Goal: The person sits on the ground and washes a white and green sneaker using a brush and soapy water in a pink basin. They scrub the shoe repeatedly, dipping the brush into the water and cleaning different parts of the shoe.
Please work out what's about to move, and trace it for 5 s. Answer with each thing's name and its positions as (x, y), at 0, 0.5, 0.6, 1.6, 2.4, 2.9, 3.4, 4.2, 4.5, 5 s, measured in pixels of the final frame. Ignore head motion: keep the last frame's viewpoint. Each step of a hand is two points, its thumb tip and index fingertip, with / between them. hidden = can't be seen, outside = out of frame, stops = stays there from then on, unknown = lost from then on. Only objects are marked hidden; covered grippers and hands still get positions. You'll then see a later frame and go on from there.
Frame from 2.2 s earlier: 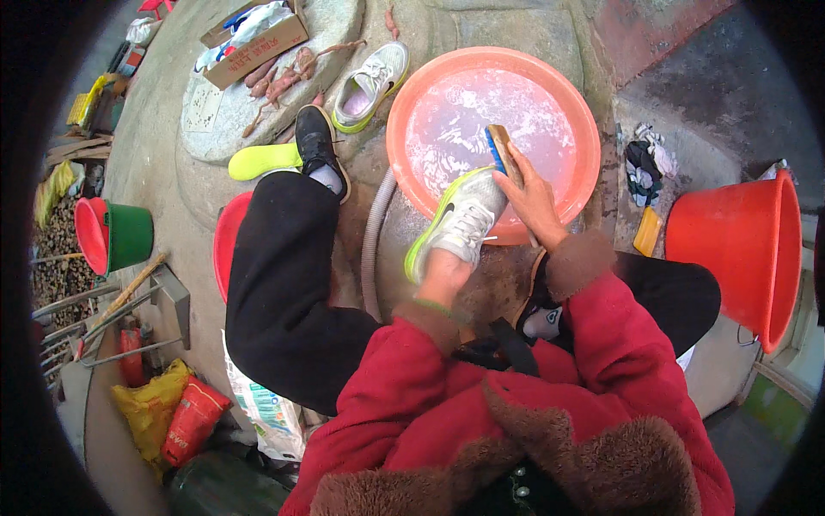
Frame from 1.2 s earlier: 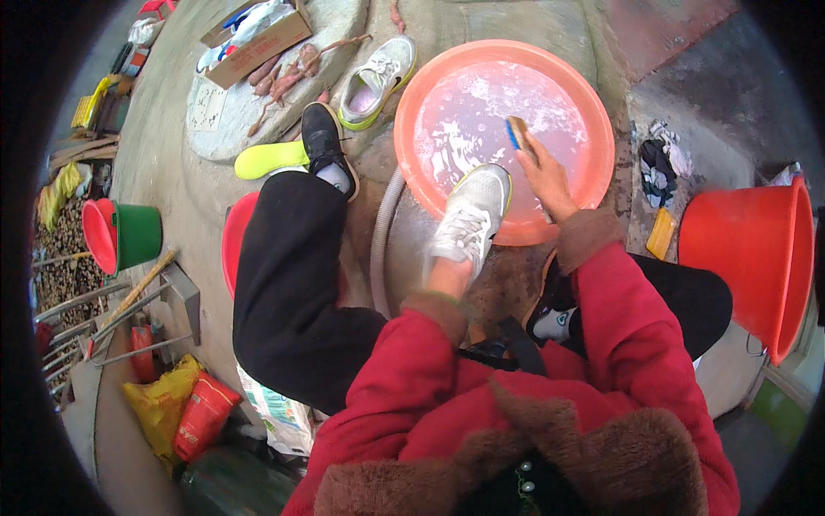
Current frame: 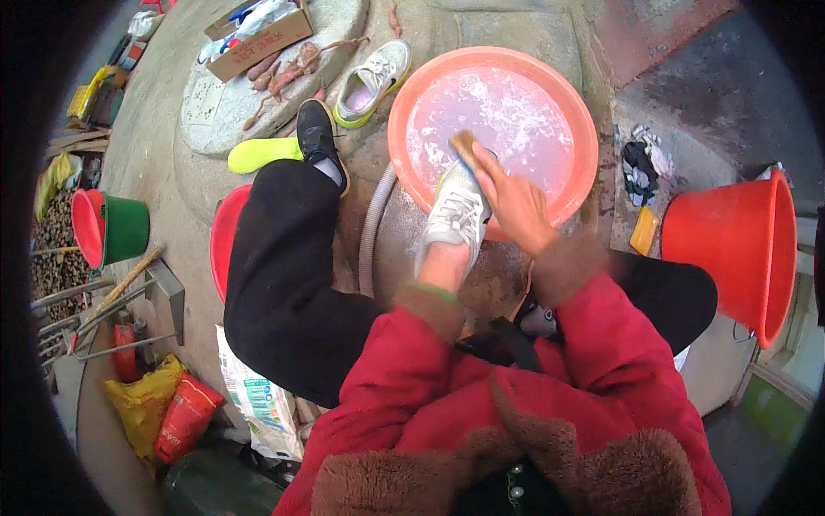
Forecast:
white and neon green sneaker: (455, 217) (445, 212) (441, 214) (449, 220) (449, 218) (446, 220) (458, 213) (460, 219) (460, 219) (488, 210)
wooden scrub brush with blue bristles: (469, 155) (491, 134) (507, 158) (481, 152) (477, 157) (462, 182) (493, 131) (476, 154) (476, 164) (537, 229)
left hand: (453, 180)/(471, 170) (442, 179)/(457, 172) (438, 182)/(453, 175) (465, 191)/(476, 187) (455, 187)/(470, 183) (468, 190)/(474, 186) (470, 199)/(474, 184) (460, 199)/(468, 187) (453, 198)/(465, 189) (476, 198)/(495, 196)
right hand: (478, 197)/(476, 162) (496, 159)/(500, 140) (507, 167)/(512, 151) (483, 191)/(484, 162) (484, 182)/(488, 155) (478, 203)/(477, 169) (502, 162)/(507, 144) (484, 179)/(490, 149) (486, 187)/(493, 156) (533, 174)/(493, 176)

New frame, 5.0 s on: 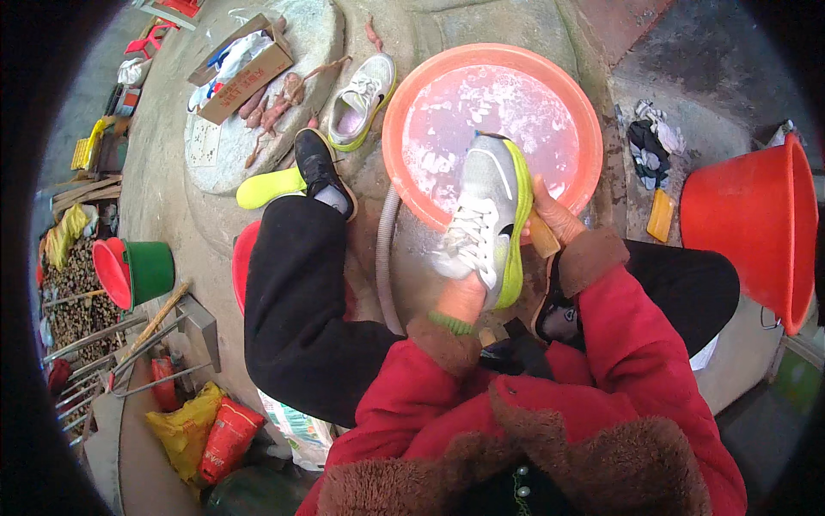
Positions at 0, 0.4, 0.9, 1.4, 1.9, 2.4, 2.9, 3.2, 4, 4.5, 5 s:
white and neon green sneaker: (491, 219) (490, 223) (478, 228) (464, 233) (475, 242) (469, 229) (476, 243) (478, 245) (462, 231) (472, 227) (457, 223)
wooden scrub brush with blue bristles: (543, 233) (540, 236) (534, 227) (475, 215) (473, 163) (512, 146) (482, 165) (483, 162) (473, 197) (497, 139) (460, 200)
left hand: (478, 208)/(497, 202) (477, 205)/(502, 203) (460, 198)/(497, 199) (438, 192)/(467, 180) (457, 189)/(476, 178) (447, 198)/(465, 188) (462, 192)/(480, 181) (465, 199)/(482, 189) (458, 193)/(469, 184) (445, 217)/(453, 206) (456, 196)/(463, 183)
right hand: (530, 177)/(492, 183) (519, 186)/(491, 194) (503, 179)/(497, 179) (491, 228)/(486, 196) (485, 216)/(483, 180) (512, 168)/(515, 148) (492, 213)/(494, 172) (490, 210)/(494, 172) (483, 213)/(486, 172) (506, 172)/(511, 148) (479, 210)/(478, 178)

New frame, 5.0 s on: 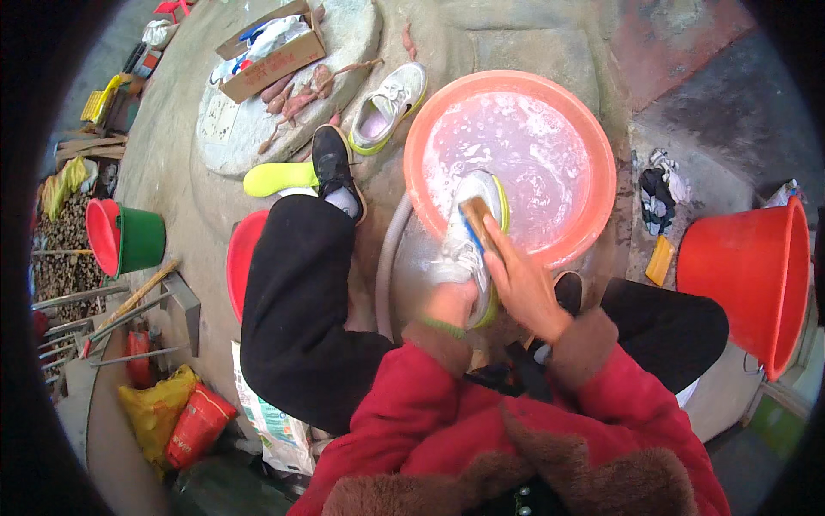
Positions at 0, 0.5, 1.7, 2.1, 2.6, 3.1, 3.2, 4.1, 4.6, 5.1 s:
white and neon green sneaker: (469, 245) (464, 243) (455, 253) (460, 241) (459, 246) (453, 245) (458, 248) (462, 242) (470, 253) (464, 248)
wooden scrub brush with blue bristles: (478, 223) (500, 165) (526, 193) (530, 191) (533, 176) (486, 214) (491, 190) (469, 247) (477, 199) (492, 230)
left hand: (472, 218)/(480, 206) (475, 232)/(473, 218) (488, 230)/(485, 217) (472, 234)/(473, 223) (484, 217)/(484, 207) (478, 220)/(477, 208) (486, 219)/(482, 205) (460, 215)/(473, 206) (457, 210)/(474, 203) (442, 207)/(463, 202)
right hand: (496, 236)/(499, 204) (513, 193)/(519, 171) (534, 214)/(537, 191) (532, 199)/(536, 189) (537, 207)/(543, 178) (492, 240)/(497, 202) (498, 220)/(504, 188) (484, 255)/(484, 216) (492, 239)/(494, 203) (508, 264)/(505, 235)

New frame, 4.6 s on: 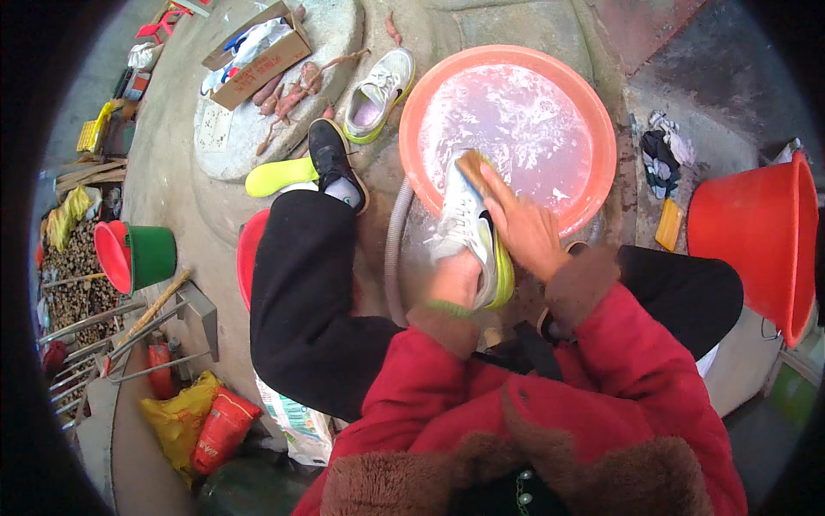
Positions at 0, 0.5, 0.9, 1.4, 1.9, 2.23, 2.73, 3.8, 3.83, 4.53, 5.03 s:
white and neon green sneaker: (473, 230) (467, 225) (462, 215) (472, 212) (479, 225) (486, 221) (512, 210) (519, 208) stops
wooden scrub brush with blue bristles: (474, 174) (493, 204) (479, 232) (537, 175) (481, 151) (500, 175) (571, 134) (570, 126) (571, 126) (569, 132) (566, 136)
left hand: (455, 187)/(472, 179) (440, 186)/(462, 179) (445, 181)/(472, 175) (435, 176)/(463, 169) (462, 178)/(479, 165) (476, 182)/(493, 170) (536, 168)/(541, 156) (551, 166)/(555, 163) (552, 167)/(555, 165) (555, 169)/(553, 171) (550, 169)/(553, 174)
right hand: (493, 213)/(492, 177) (512, 237)/(506, 208) (490, 241)/(485, 197) (535, 176)/(538, 160) (494, 195)/(492, 155) (514, 222)/(519, 183) (560, 161)/(570, 136) (565, 152)/(568, 130) (564, 152)/(568, 130) (562, 159)/(565, 141) (560, 163)/(565, 144)

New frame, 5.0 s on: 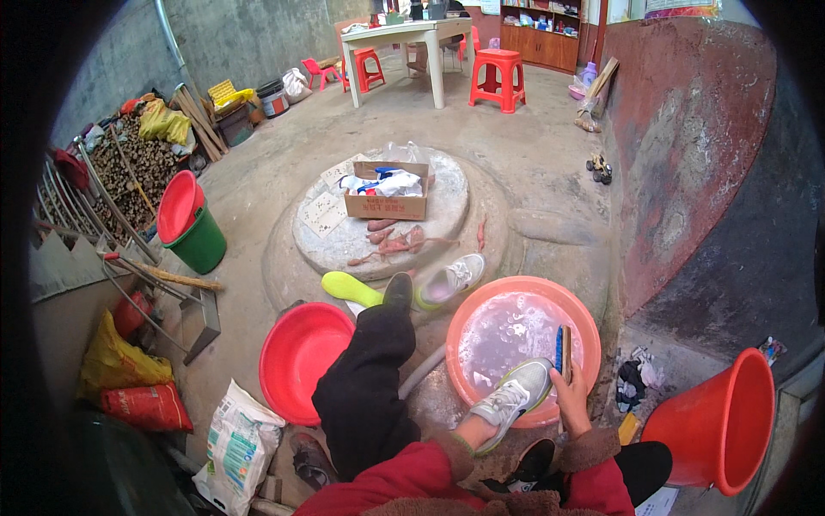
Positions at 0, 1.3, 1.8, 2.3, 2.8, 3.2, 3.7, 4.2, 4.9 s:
white and neon green sneaker: (512, 400) (506, 405) (504, 403) (497, 399) (484, 392) (482, 393) (487, 402) (483, 398) (478, 392)
wooden scrub brush with blue bristles: (563, 353) (552, 363) (550, 363) (548, 367) (535, 355) (534, 376) (505, 352) (500, 367) (512, 372)
left hand: (545, 375)/(545, 380) (537, 375)/(545, 373) (514, 382)/(524, 379) (499, 385)/(509, 382) (481, 385)/(490, 381) (483, 381)/(491, 377) (490, 368)/(504, 364) (488, 364)/(501, 362) unknown
right hand: (552, 370)/(561, 359) (540, 381)/(552, 368) (539, 378)/(543, 375) (540, 377)/(539, 382) (528, 372)/(541, 349) (522, 379)/(532, 364) (507, 367)/(515, 343) (503, 384)/(508, 361) (512, 396)/(517, 377)

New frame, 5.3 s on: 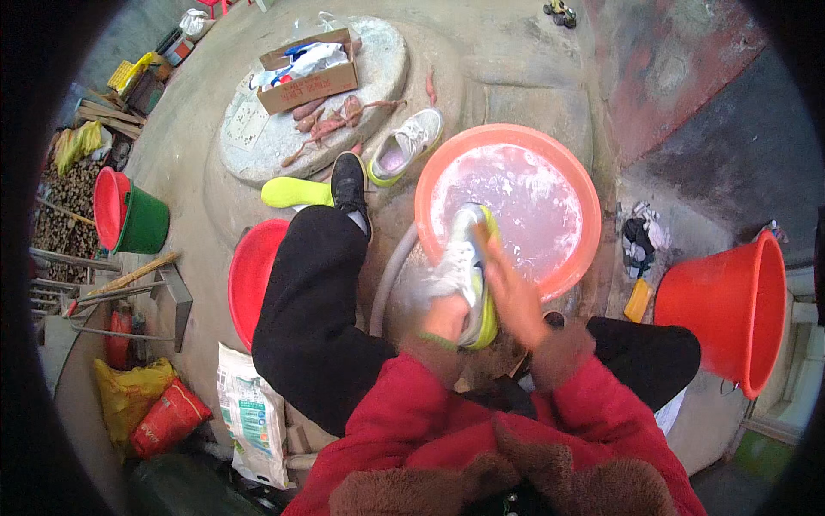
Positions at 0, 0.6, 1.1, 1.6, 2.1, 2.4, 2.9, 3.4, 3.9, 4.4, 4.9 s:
white and neon green sneaker: (464, 273) (467, 273) (474, 278) (477, 275) (451, 279) (452, 284) (455, 293) (457, 295) (457, 289) (452, 287) (449, 287)
wooden scrub brush with blue bristles: (483, 244) (517, 260) (499, 222) (522, 215) (478, 256) (480, 260) (499, 245) (475, 272) (512, 235) (474, 261) (484, 235)
left hand: (463, 228)/(476, 223) (451, 251)/(465, 244) (476, 245)/(485, 235) (471, 260)/(480, 253) (487, 263)/(486, 254) (491, 268)/(484, 256) (480, 276)/(488, 266) (499, 288)/(496, 280) (491, 280)/(487, 267) (483, 264)/(485, 256) (473, 260)/(477, 253)
right hand: (490, 266)/(493, 231) (515, 259)/(522, 241) (498, 254)/(506, 225) (527, 228)/(535, 214) (494, 264)/(497, 242) (494, 262)/(499, 235) (496, 274)/(500, 248) (486, 283)/(489, 256) (503, 264)/(510, 237) (489, 271)/(492, 245) (488, 262)/(492, 236)

